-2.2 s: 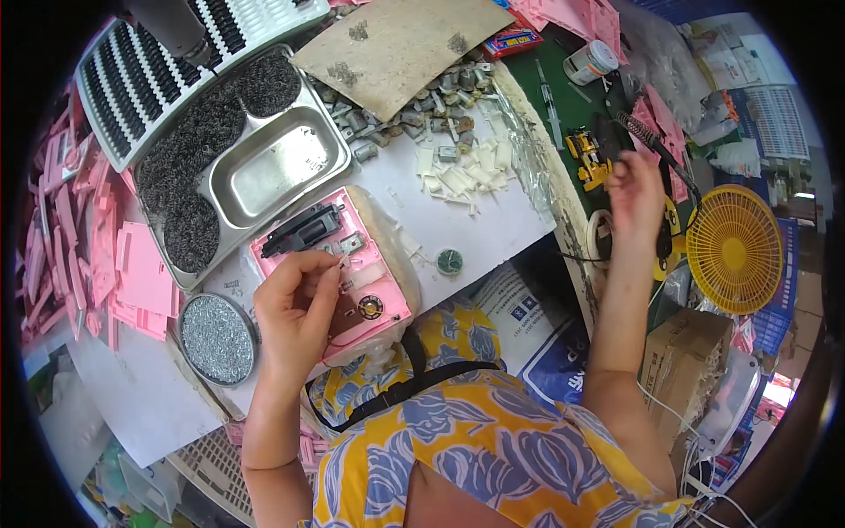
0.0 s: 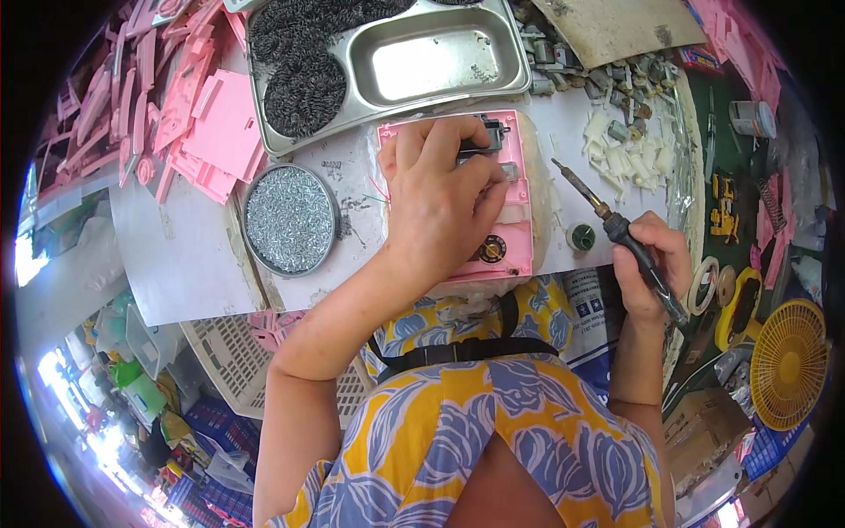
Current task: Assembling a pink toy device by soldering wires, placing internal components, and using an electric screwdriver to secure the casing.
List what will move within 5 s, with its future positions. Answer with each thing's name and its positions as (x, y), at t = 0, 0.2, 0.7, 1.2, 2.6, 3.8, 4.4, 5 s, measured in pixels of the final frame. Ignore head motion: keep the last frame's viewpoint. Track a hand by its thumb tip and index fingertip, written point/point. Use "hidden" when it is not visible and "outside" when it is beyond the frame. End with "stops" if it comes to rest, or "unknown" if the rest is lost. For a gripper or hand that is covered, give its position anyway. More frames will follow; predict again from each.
black soldering iron: (629, 243) (628, 239) (602, 240) (587, 247) (624, 235) (536, 152) (602, 188) (569, 227)
left hand: (496, 188)/(492, 178) (496, 190)/(493, 176) (497, 182)/(491, 174) (500, 179)/(492, 174) (505, 189)/(488, 166) (465, 181)/(466, 173) (452, 171)/(441, 166) (454, 169)/(443, 170)
right hand: (611, 248)/(633, 228) (611, 244)/(633, 223) (584, 244)/(602, 223) (571, 248)/(589, 233) (604, 235)/(628, 218) (496, 172)/(502, 113) (579, 205)/(589, 172) (554, 238)/(561, 211)

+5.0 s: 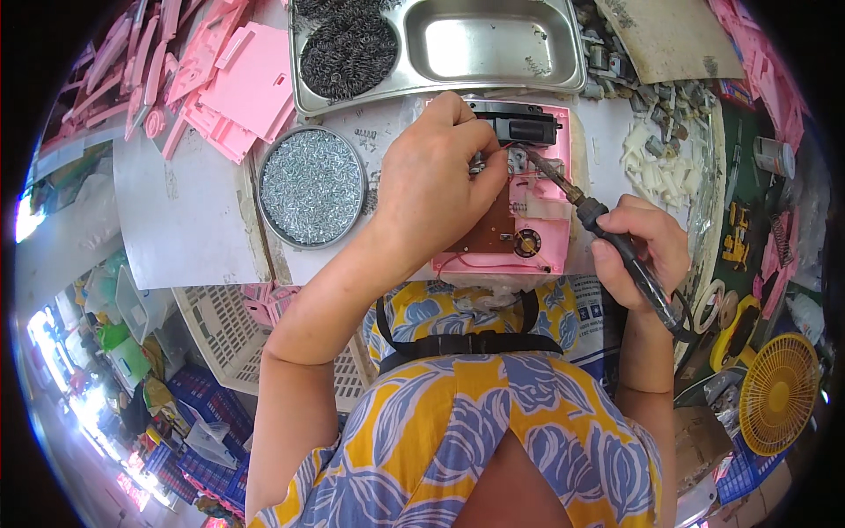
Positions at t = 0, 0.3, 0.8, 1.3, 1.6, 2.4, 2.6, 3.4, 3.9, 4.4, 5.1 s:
black soldering iron: (609, 232) (602, 228) (605, 224) (601, 220) (601, 219) (641, 239) (644, 237) (634, 238) (627, 238) (606, 227) (625, 236)
right hand: (593, 241)/(605, 216) (584, 236)/(592, 214) (592, 234)/(593, 217) (587, 227)/(586, 209) (588, 227)/(588, 207) (626, 253)/(646, 230) (628, 250)/(649, 227) unknown

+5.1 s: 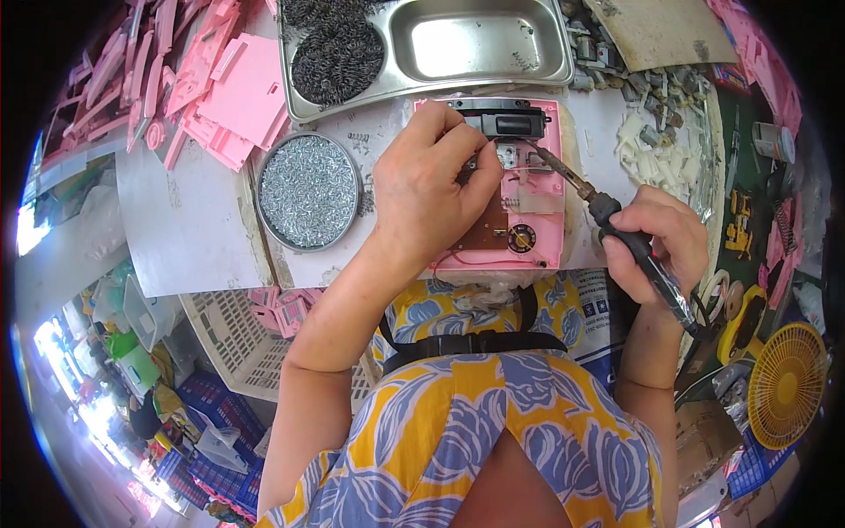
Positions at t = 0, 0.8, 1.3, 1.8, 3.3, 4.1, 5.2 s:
black soldering iron: (619, 227) (673, 234) (697, 245) (623, 191) (636, 285) (655, 288) (639, 284)
left hand: (487, 150)/(478, 146) (512, 252)/(525, 217) (526, 228)/(530, 218) (514, 217)/(510, 212) (514, 224)/(523, 212) (513, 228)/(525, 217) (504, 248)/(532, 231)
right hand: (606, 238)/(619, 215) (654, 248)/(670, 224) (669, 253)/(690, 231) (562, 222)/(583, 174) (608, 290)/(613, 276) (630, 291)/(635, 272) (609, 288)/(614, 271)

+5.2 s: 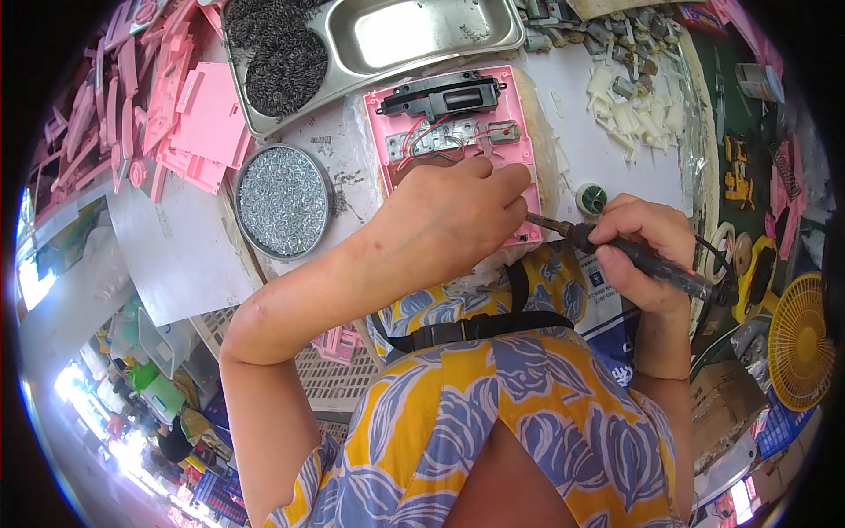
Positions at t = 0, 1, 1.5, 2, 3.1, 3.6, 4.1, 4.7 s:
black soldering iron: (614, 247) (796, 208) stops
left hand: (482, 227)/(509, 205) (479, 206)/(480, 194) (478, 229)/(487, 206) (470, 157)/(480, 132) (418, 188)/(448, 164) (425, 228)/(460, 167) (441, 230)/(490, 165) (515, 158)/(503, 29)
right hand: (598, 255)/(601, 237) (800, 211)/(796, 203) (535, 230)/(533, 200) (533, 143)/(545, 133) (584, 53)/(580, 50) unknown

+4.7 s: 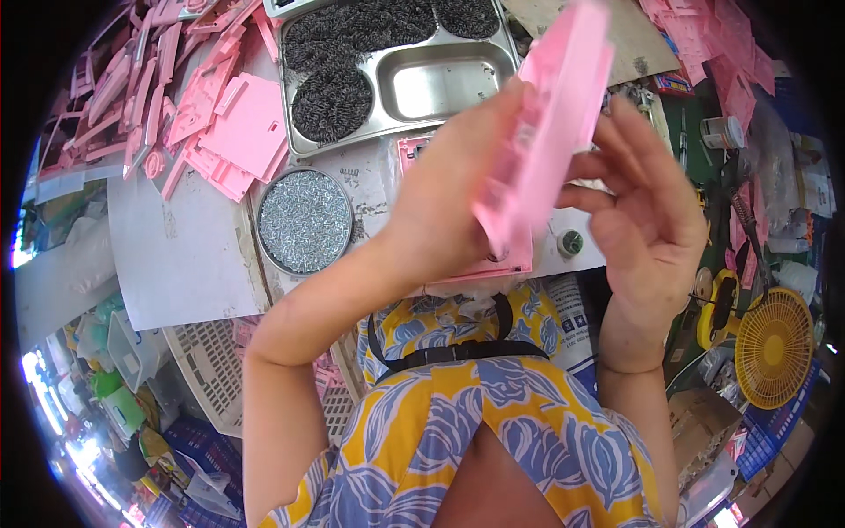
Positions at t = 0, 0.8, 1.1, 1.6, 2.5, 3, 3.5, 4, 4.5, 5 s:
pink plastic casing cover: (548, 129) (478, 203) (467, 204) (471, 206) (468, 201) (461, 201) stops
gray electric screwdriver: outside outside outside outside outside outside (657, 130) (646, 150) (693, 275) (656, 324)
left hand: (515, 204)/(521, 107) (450, 229)/(406, 160) (426, 251)/(403, 204) (379, 250)/(369, 226) (375, 262)/(356, 248) (315, 205)/(306, 215) (445, 235)/(444, 227) (375, 215)/(361, 205) (291, 195)/(281, 210) (318, 191)/(315, 188)
right hand: (605, 204)/(615, 102) (524, 223)/(531, 169) (509, 222)/(495, 182) (519, 222)/(496, 184) (453, 279)/(409, 240) unknown

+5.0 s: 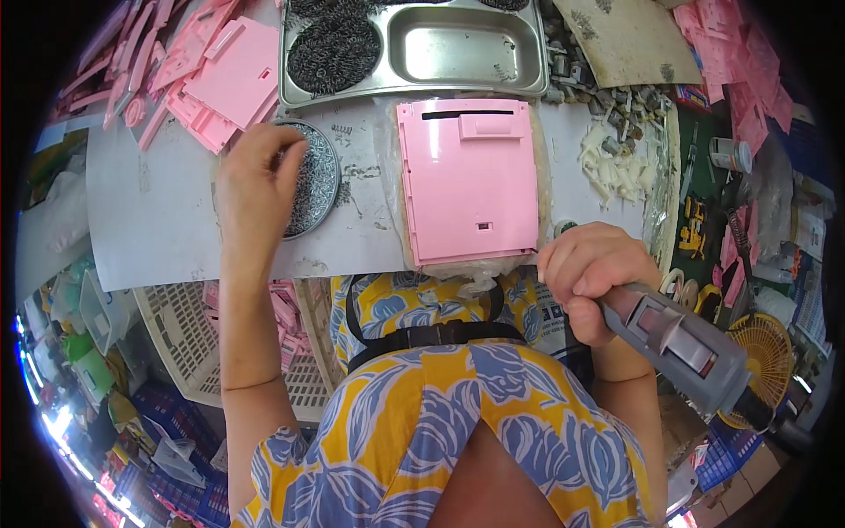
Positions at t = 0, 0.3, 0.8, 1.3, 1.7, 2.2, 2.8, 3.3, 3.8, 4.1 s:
gray electric screwdriver: (656, 333) (727, 308) (709, 295) (682, 209) (723, 247) (697, 101) (686, 88) (692, 75) (649, 114) (592, 54)
left hand: (307, 144)/(303, 142) (499, 247)/(497, 236) (516, 255)/(500, 242) (506, 219)/(480, 205) (515, 216)/(513, 204) (345, 160)/(328, 147) (301, 160)/(291, 170) (390, 178)/(388, 163) (437, 184)/(430, 176) (416, 175)/(405, 163)
right hand: (558, 300)/(583, 287) (683, 348)/(692, 287) (655, 325)/(653, 254) (583, 177)/(602, 158) (699, 273)/(682, 202) (616, 69)/(625, 55) (599, 57)/(605, 39) (612, 50)/(600, 32) (533, 121)/(510, 58) (457, 77)/(440, 25)

